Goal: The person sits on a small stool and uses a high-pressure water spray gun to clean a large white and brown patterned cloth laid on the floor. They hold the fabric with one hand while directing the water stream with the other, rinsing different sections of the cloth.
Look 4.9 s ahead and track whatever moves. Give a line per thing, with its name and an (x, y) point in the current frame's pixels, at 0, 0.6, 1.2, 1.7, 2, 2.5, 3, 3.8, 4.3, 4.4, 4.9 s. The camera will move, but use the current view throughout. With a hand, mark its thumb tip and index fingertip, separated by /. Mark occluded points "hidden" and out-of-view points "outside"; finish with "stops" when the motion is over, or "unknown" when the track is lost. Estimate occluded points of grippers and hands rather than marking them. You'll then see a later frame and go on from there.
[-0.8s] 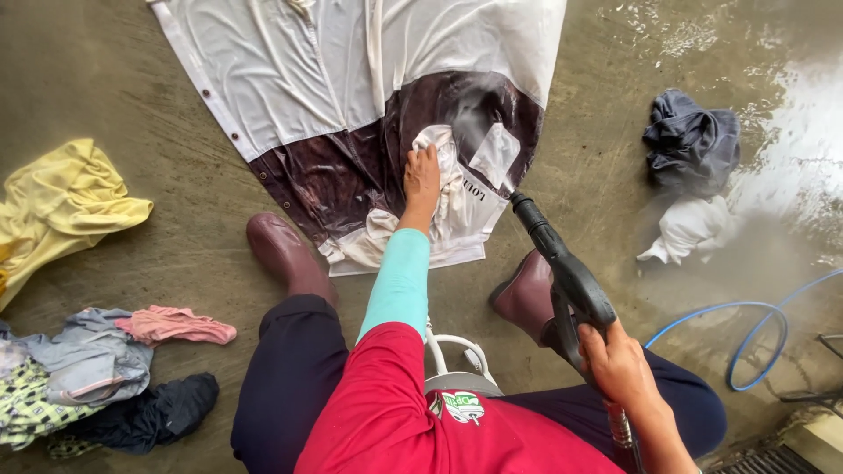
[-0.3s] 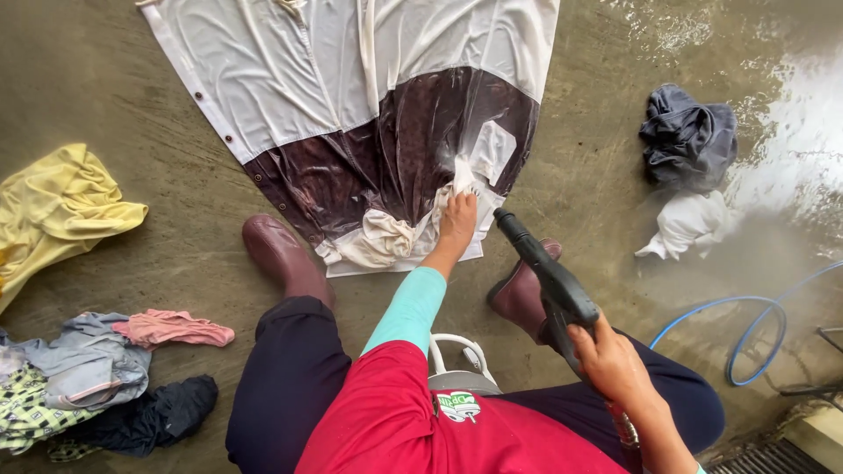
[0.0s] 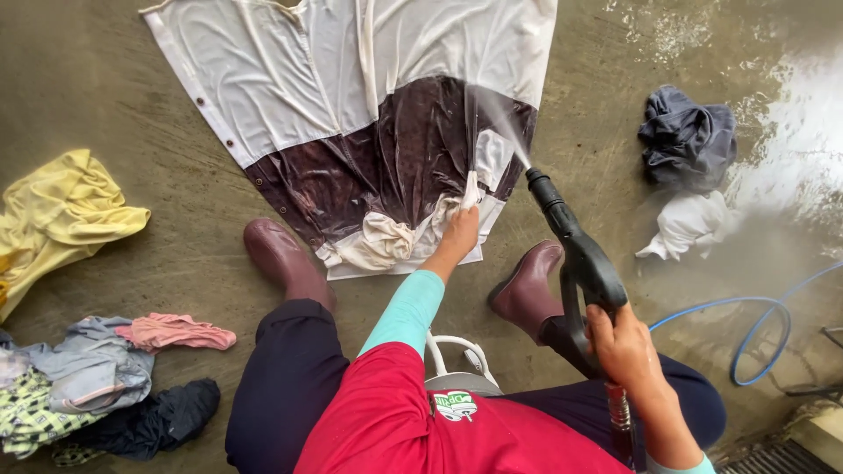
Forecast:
white and brown cloth: (369, 118) (367, 120) (354, 137) (427, 191) (427, 191) (427, 191) (427, 191) (354, 140) (355, 142) (351, 137) (363, 130)
black pressure spray gun: (586, 261) (587, 291) (623, 264) (575, 292) (564, 299) (543, 303) (567, 298) (639, 283) (632, 273) stops
left hand: (467, 223)/(473, 219) (479, 242)/(475, 240) (458, 290)/(456, 296) (527, 209)/(548, 179) (457, 236)/(456, 214) (425, 217)/(414, 181) (447, 193)/(448, 165) (491, 104)/(494, 68) (371, 147)/(373, 131) (396, 132)/(398, 120) (468, 88)/(468, 93)
right hand: (591, 308)/(595, 318) (608, 325)/(615, 332) (627, 299)/(627, 309) (585, 331)/(587, 309) (575, 335)/(578, 313) (555, 348)/(558, 311) (585, 332)/(582, 315) (654, 342)/(636, 351) (648, 329)/(632, 337) stops

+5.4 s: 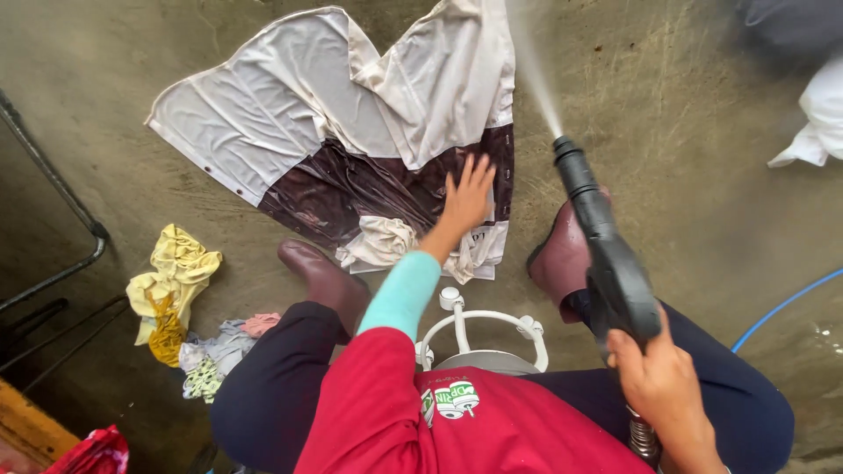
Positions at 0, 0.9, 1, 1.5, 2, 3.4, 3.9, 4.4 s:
white and brown cloth: (362, 138) (363, 136) (363, 138) (356, 130) (388, 128) outside stops
black pressure spray gun: (611, 257) (556, 212) (532, 222) (515, 237) (562, 291) (534, 314) (533, 344) (533, 344)
left hand: (496, 200)/(496, 154) (487, 209)/(495, 189) (486, 211)/(494, 191) (413, 275)/(417, 248) (393, 199)/(383, 198) unknown
right hand: (617, 336)/(632, 315) (555, 276)/(586, 240) (535, 270)/(564, 240) (527, 297)/(548, 255) (546, 305)/(565, 276) (512, 308)/(528, 283) outside (731, 364)/(759, 317)

